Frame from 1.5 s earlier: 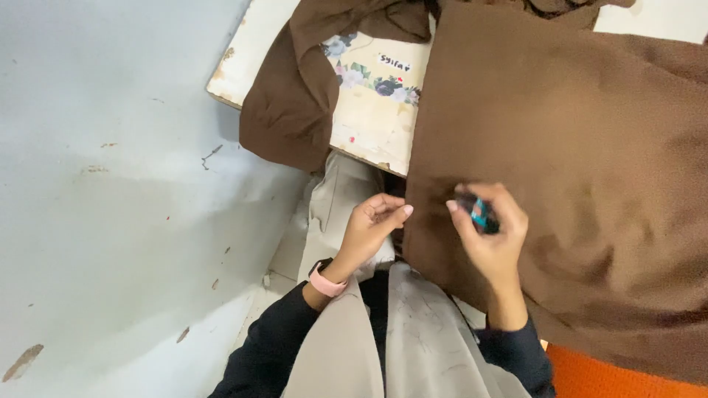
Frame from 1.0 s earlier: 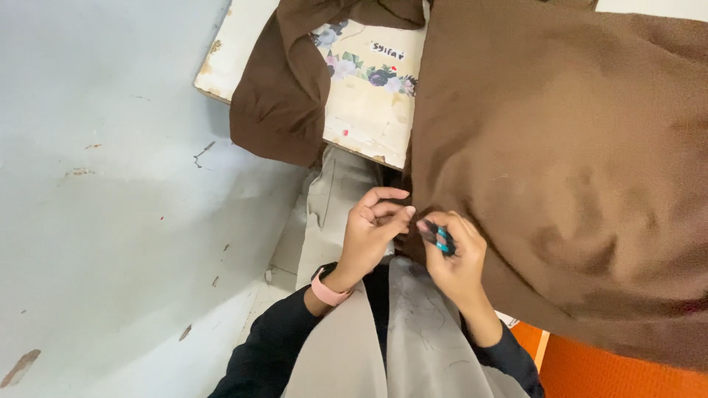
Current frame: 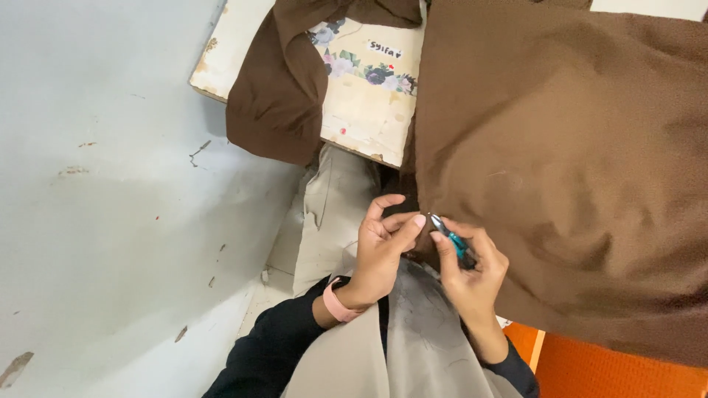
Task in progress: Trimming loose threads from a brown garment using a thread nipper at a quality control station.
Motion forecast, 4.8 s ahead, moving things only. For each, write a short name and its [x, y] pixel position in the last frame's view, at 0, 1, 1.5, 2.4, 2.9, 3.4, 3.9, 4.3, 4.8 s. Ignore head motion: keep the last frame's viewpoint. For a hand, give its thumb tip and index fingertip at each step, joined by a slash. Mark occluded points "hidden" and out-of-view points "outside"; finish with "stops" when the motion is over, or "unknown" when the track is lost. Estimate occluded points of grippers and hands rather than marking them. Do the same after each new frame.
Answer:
black and teal thread nipper: [454, 240] [543, 149] [525, 201] [500, 187] [528, 187] [545, 186] [489, 197] [485, 201] [482, 203]
brown garment with white flowers: [531, 149] [554, 143] [578, 136] [596, 118] [592, 124] [585, 131] [586, 134] [580, 135] [575, 136]
left hand: [420, 219]/[406, 199] [457, 220]/[446, 196] [472, 202]/[460, 203] [460, 214]/[421, 214] [469, 214]/[461, 200] [471, 198]/[415, 205] [478, 211]/[428, 215] [472, 215]/[437, 220] [470, 215]/[431, 221]
right hand: [432, 233]/[442, 228] [509, 117]/[519, 141] [491, 166]/[487, 172] [502, 188]/[499, 176] [475, 176]/[489, 166] [521, 192]/[550, 173] [497, 192]/[505, 192] [497, 200]/[497, 192] [485, 206]/[487, 194]

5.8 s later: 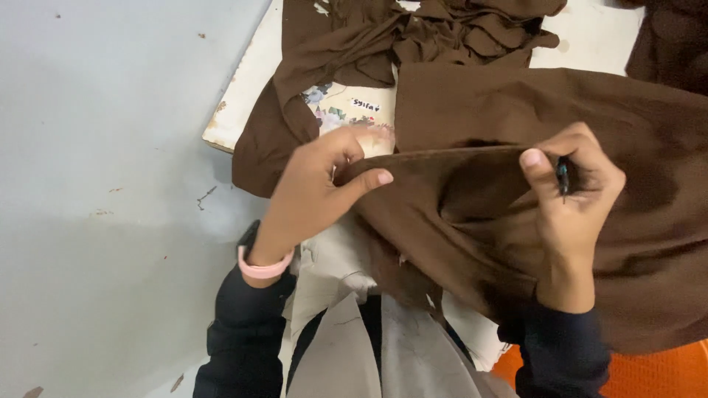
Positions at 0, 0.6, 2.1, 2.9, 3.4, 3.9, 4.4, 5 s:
black and teal thread nipper: [563, 176] [506, 206] [465, 210] [465, 213] [492, 236] [527, 220] [523, 244] [480, 219]
brown garment with white flowers: [514, 166] [533, 154] [525, 154] stops
left hand: [387, 174]/[348, 179] [451, 211]/[423, 198] [452, 221]/[417, 213] [452, 224]/[423, 218] [467, 234]/[428, 222] [461, 221]/[432, 221] [462, 226]/[413, 217] [457, 221]/[413, 212]
right hand: [527, 148]/[538, 165] [499, 202]/[512, 193] [490, 209]/[478, 208] [494, 215]/[481, 209] [450, 232]/[489, 188] [512, 219]/[497, 214] [508, 221]/[498, 227] [492, 220]/[495, 214]

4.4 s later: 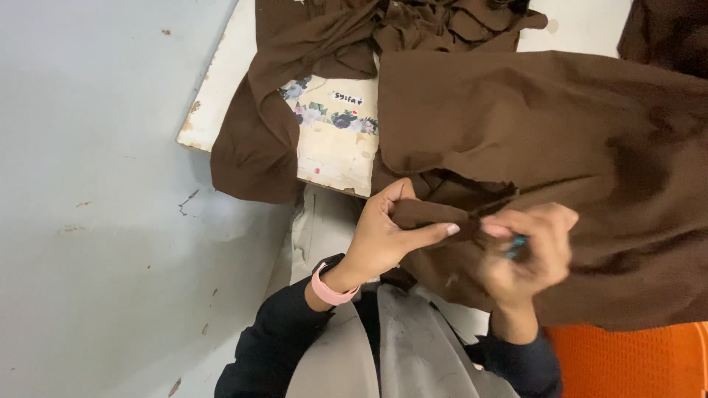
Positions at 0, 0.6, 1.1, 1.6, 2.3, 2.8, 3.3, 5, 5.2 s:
black and teal thread nipper: [514, 245] [469, 220] [467, 222] [578, 166] [598, 130] [506, 197] [471, 210] [678, 279] [671, 252]
brown garment with white flowers: [509, 149] [511, 150] [510, 151] [509, 158] [509, 157] [512, 153] [519, 155] [495, 164] [492, 142]
left hand: [450, 227]/[399, 220] [444, 223]/[399, 215] [444, 226]/[396, 218] [427, 228]/[395, 235] [443, 193]/[430, 189] [435, 204]/[389, 202] [442, 220]/[399, 211] [321, 143]/[325, 131] [277, 85]/[262, 38]
right hand: [498, 222]/[488, 227] [482, 221]/[485, 214] [478, 218]/[479, 216] [576, 168]/[561, 146] [554, 112]/[574, 126] [500, 195]/[513, 179] [478, 207]/[487, 199] [654, 257]/[679, 265] unknown

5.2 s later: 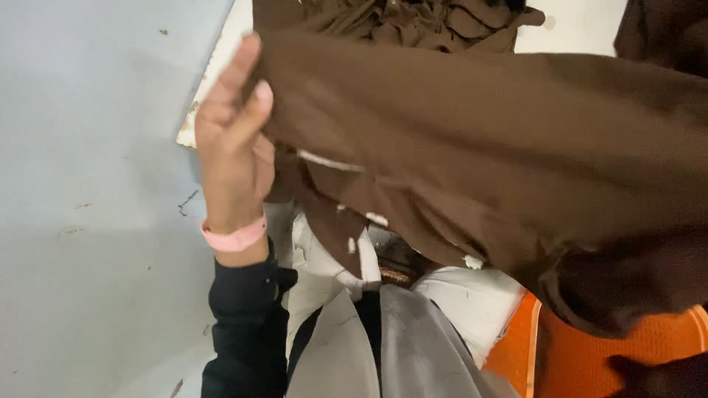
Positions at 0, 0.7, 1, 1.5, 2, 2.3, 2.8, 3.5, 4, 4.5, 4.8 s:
black and teal thread nipper: [667, 248] [634, 134] [425, 200] [414, 207] [417, 206] [411, 201] [446, 224] [478, 229] [454, 229] [455, 229] [460, 233]
left hand: [272, 92]/[256, 47] [355, 169]/[358, 136] [387, 209]/[384, 154] [405, 213]/[396, 160] [411, 216]/[397, 156] [414, 218]/[399, 157] [388, 201]/[385, 172] [412, 208]/[404, 170] [422, 213]/[413, 175] [423, 216]/[411, 186] [426, 219]/[408, 189]

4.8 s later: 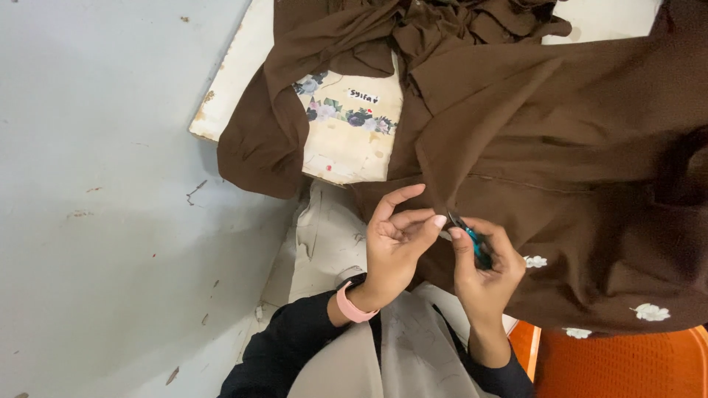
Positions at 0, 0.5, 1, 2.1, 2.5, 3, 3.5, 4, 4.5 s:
black and teal thread nipper: [471, 238] [472, 223] [453, 219] [474, 210] [452, 204] [439, 204] [470, 193] [454, 191] [469, 191]
brown garment with white flowers: [509, 149] [509, 152] [506, 152] [503, 152] [499, 155] [500, 155] [500, 151] [504, 148] [524, 144]
left hand: [438, 221]/[421, 189] [417, 202]/[406, 175] [416, 205]/[407, 180] [405, 200]/[402, 174] [368, 170]/[360, 152] [377, 177]/[369, 159] [377, 157]/[368, 124] [392, 155]/[351, 118] [401, 164]/[363, 112]
right hand: [454, 228]/[459, 222] [452, 223]/[469, 210] [441, 220]/[452, 213] [456, 203]/[469, 193] [435, 207]/[453, 192] [425, 203]/[437, 198] [488, 183]/[470, 186] [421, 186]/[442, 166] [431, 172]/[431, 173]

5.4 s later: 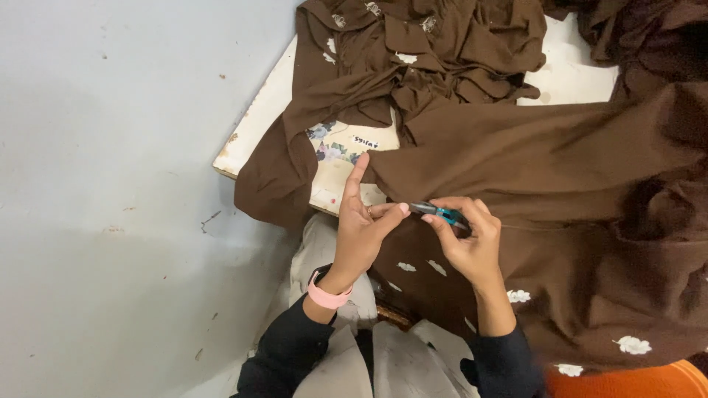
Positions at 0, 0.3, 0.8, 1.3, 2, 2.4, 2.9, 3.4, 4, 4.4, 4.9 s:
black and teal thread nipper: [441, 214] [444, 212] [447, 214] [434, 215] [487, 195] [462, 226] [460, 228] [449, 232] [446, 230] [444, 221] [440, 217]
left hand: [400, 208]/[365, 160] [400, 202]/[366, 156] [396, 198]/[389, 174] [401, 205]/[399, 183] [419, 209]/[393, 160] [423, 215]/[400, 165] [416, 217]/[387, 169] [414, 219]/[388, 171] [413, 217]/[390, 170] [407, 211]/[383, 171] [411, 206]/[393, 163]
right hand: [425, 214]/[434, 205] [428, 209]/[437, 201] [429, 216]/[445, 199] [420, 216]/[428, 207] [480, 200]/[487, 192] [430, 217]/[437, 208] [443, 229]/[456, 216] [432, 229]/[439, 227] [431, 226]/[436, 224] [425, 222]/[434, 213] [427, 209]/[434, 201]

